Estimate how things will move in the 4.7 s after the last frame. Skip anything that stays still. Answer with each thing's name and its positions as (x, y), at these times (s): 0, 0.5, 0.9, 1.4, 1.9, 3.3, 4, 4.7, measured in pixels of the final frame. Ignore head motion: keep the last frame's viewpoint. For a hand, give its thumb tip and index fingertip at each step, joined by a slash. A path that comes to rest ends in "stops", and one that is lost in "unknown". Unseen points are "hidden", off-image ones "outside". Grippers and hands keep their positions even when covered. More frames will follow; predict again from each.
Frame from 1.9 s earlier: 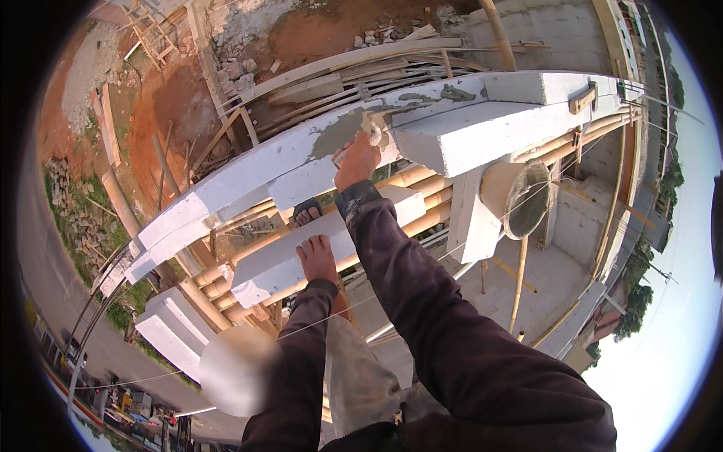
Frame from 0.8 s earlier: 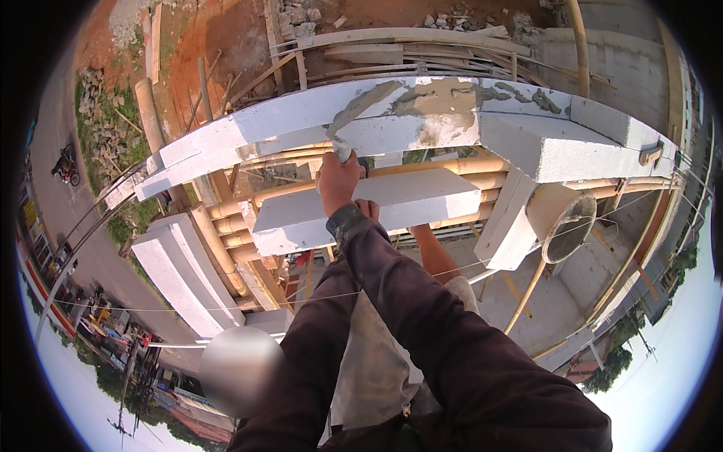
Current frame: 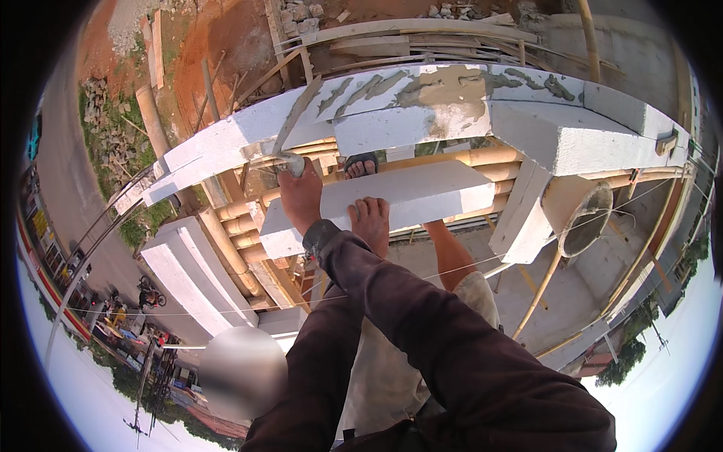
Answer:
metal mortar trowel: (290, 122) (470, 32) (587, 89) (586, 87) (548, 79) (554, 129) (558, 207) (582, 254)
long white concrete block: (375, 201) (381, 206) (384, 206) (384, 205) (382, 204) (383, 202) (397, 191) (495, 207)
left hand: (376, 216)/(373, 198) (371, 214)/(370, 201) (372, 217)/(371, 202) (373, 220)/(371, 203) (374, 219)/(371, 203) (368, 217)/(365, 197) (343, 231)/(343, 199) (438, 268)/(457, 224)
right hand: (285, 171)/(289, 167) (510, 108)/(505, 112) (624, 100)/(620, 92) (612, 86)/(610, 81) (576, 75)/(570, 67) (592, 250)/(604, 225) (564, 225)/(564, 223) (561, 281)/(559, 280)

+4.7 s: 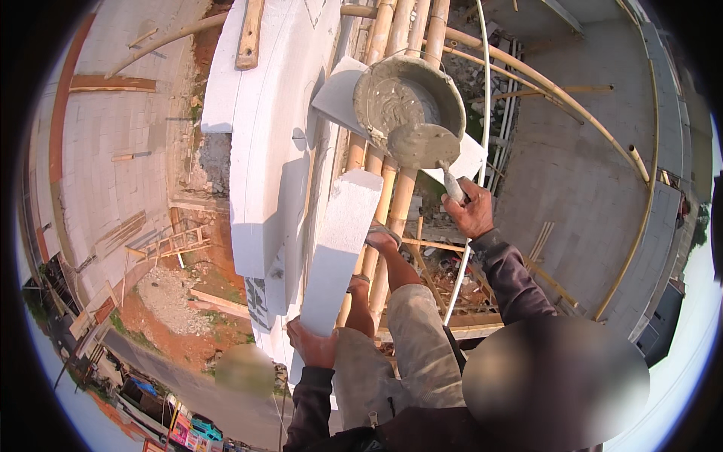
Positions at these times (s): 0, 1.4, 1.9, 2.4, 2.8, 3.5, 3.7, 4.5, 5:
metal mortar trowel: (430, 154) (447, 168) (431, 127) (422, 135) stops
long white concrete block: (337, 254) (349, 220) (344, 243) (262, 313) (145, 349) (216, 262) (228, 253) (243, 229) (239, 209)
left hand: (333, 331)/(303, 318) (333, 300)/(305, 279) (329, 334)/(297, 311) (290, 438)/(242, 418) (183, 414)/(156, 403) (233, 313)/(205, 303) (242, 298)/(214, 289) (252, 284)/(222, 274) (253, 274)/(223, 267)
right hand: (448, 200)/(454, 195) (453, 210)/(461, 197) (437, 181)/(439, 176) (317, 293)/(292, 299) (351, 326)/(350, 320) (385, 329)/(387, 323) (389, 326)/(391, 319) (391, 321)/(392, 318) (391, 330)/(388, 326)

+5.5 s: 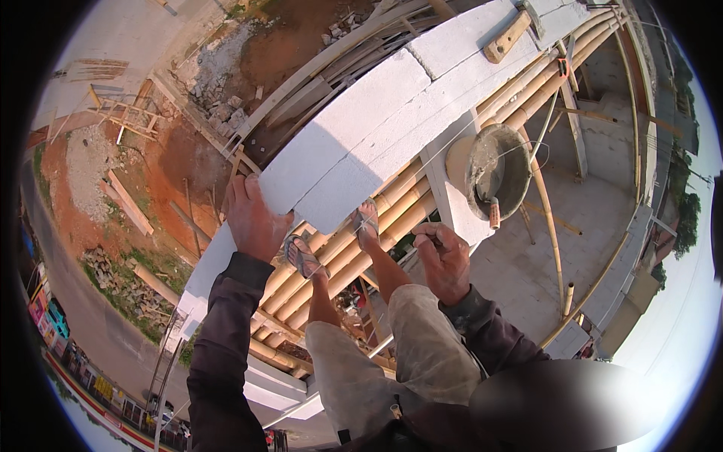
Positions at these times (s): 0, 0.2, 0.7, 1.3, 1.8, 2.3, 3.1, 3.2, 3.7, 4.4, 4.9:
long white concrete block: (333, 136) (327, 136) (325, 132) (324, 137) (268, 197) (251, 218) (242, 202) (240, 201) (239, 208) stops
wooden-handled hatchet hammer: (512, 33) (512, 33) (546, 36) (420, 123) (403, 156) (331, 163) (158, 306) (151, 314) (143, 336) (160, 323) (171, 315)
left hand: (286, 213)/(260, 180) (285, 210)/(260, 178) (288, 208)/(260, 176) (290, 205)/(263, 179) (260, 240)/(225, 206) (247, 224)/(223, 208) (249, 182)/(241, 171) stops
right hand: (426, 241)/(424, 234) (511, 39)/(532, 43) (519, 53)/(525, 54) (420, 166)/(434, 153) (406, 211)/(414, 185) (351, 230)/(356, 199) (136, 336)/(135, 342) (162, 324)/(158, 328) (155, 355)/(147, 344) (175, 306)/(169, 299) (178, 327)/(170, 318)

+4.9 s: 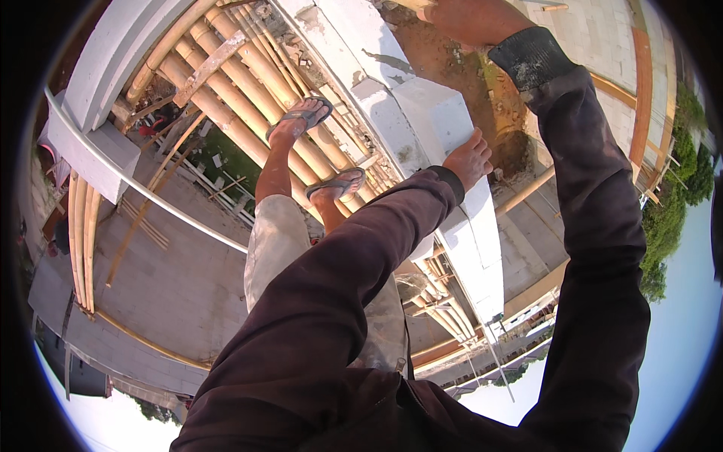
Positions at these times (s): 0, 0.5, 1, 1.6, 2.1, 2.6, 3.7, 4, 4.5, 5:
long white concrete block: (443, 127) (438, 138) (459, 190) (462, 190) (463, 190) (460, 193) (436, 191) stops
wooden-handled hatchet hammer: (416, 6) (511, 184) (466, 275) (471, 255) (467, 254) (453, 252) (454, 271) (452, 274) (483, 270) (485, 211)
left hand: (475, 170)/(479, 162) (460, 165)/(468, 154) (430, 164)/(468, 153) (432, 156)/(466, 150) (431, 158)/(467, 151) (482, 199)/(460, 171) (467, 208)/(450, 193) unknown
right hand: (421, 27)/(424, 12) (491, 213)/(497, 209) (450, 274)/(442, 276) (452, 260)/(448, 263) (450, 256)/(445, 260) (439, 257)/(436, 260) (445, 272)/(442, 273) (445, 271)/(442, 272) (469, 282)/(469, 279) (493, 218)/(493, 212)

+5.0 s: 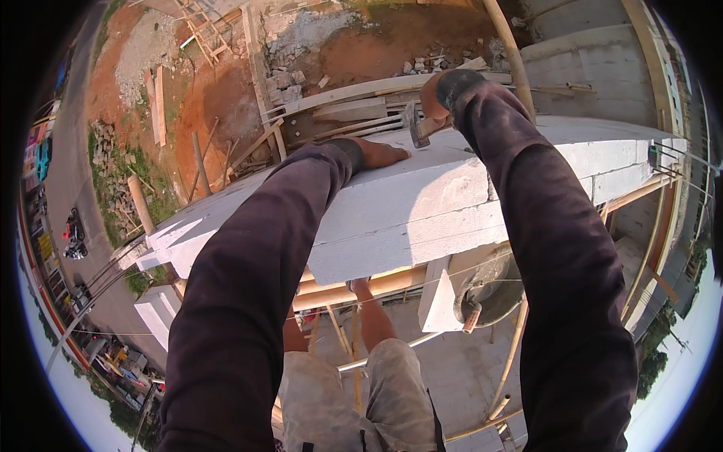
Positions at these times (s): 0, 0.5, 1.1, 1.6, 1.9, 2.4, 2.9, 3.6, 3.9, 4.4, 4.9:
long white concrete block: (367, 198) (361, 201) (322, 200) (333, 187) (327, 199) (258, 223) (271, 210) (307, 209) (372, 190) (378, 179) (390, 177)
wooden-handled hatchet hammer: (427, 127) (493, 176) (398, 218) (438, 207) (432, 197) (200, 198) (215, 210) (429, 125) (458, 239) (393, 215) (436, 279)
left hand: (409, 153)/(392, 155) (348, 194)/(341, 172) (291, 221)/(300, 182) (297, 197)/(300, 172) (309, 218)/(304, 170) (333, 201)/(336, 185) (349, 183)/(346, 163) (289, 234)/(291, 191) (327, 212)/(319, 176) (345, 199)/(340, 178) (358, 199)/(349, 165)
right hand: (442, 116)/(441, 108) (485, 238)/(503, 213) (383, 283)/(408, 262) (400, 262)/(432, 248) (391, 276)/(423, 250) (168, 224)/(164, 209) (180, 223)/(184, 217) (421, 178)/(429, 166) (433, 291)/(455, 278) (400, 276)/(415, 265) (413, 320)/(420, 313)

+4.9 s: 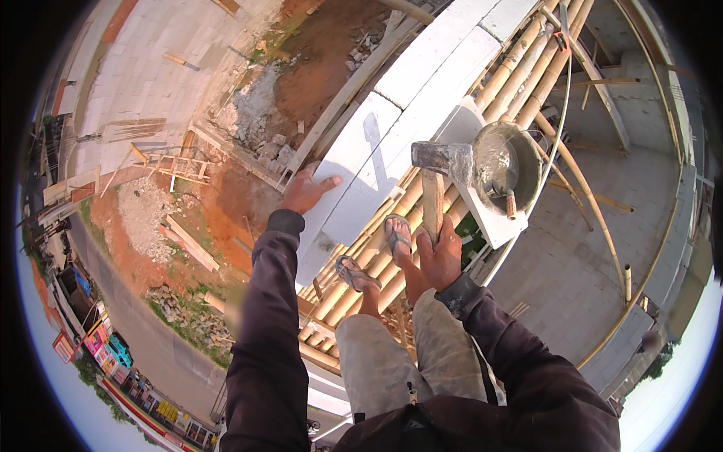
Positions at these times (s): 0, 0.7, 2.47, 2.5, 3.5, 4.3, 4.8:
metal mortar trowel: (506, 189) (506, 189) (506, 189) (506, 189) (498, 185) (500, 192) (540, 85)
long white concrete block: (348, 153) (351, 141) (333, 170) stops
wooden-handled hatchet hammer: (434, 192) (457, 146) (468, 59) (466, 59) (424, 48) (407, 40) (387, 62)
left hand: (338, 181)/(324, 167) (348, 170)/(335, 155) (382, 171)/(335, 161) (383, 172)/(335, 161) (353, 160)/(316, 150) (414, 73)/(397, 55) (399, 93)/(381, 91)
right hand: (419, 227)/(427, 221) (441, 185)/(449, 181) (449, 49)/(459, 69) (453, 52)/(465, 73) (496, 199)/(506, 198) (495, 220)/(502, 219) (548, 135)/(550, 134)

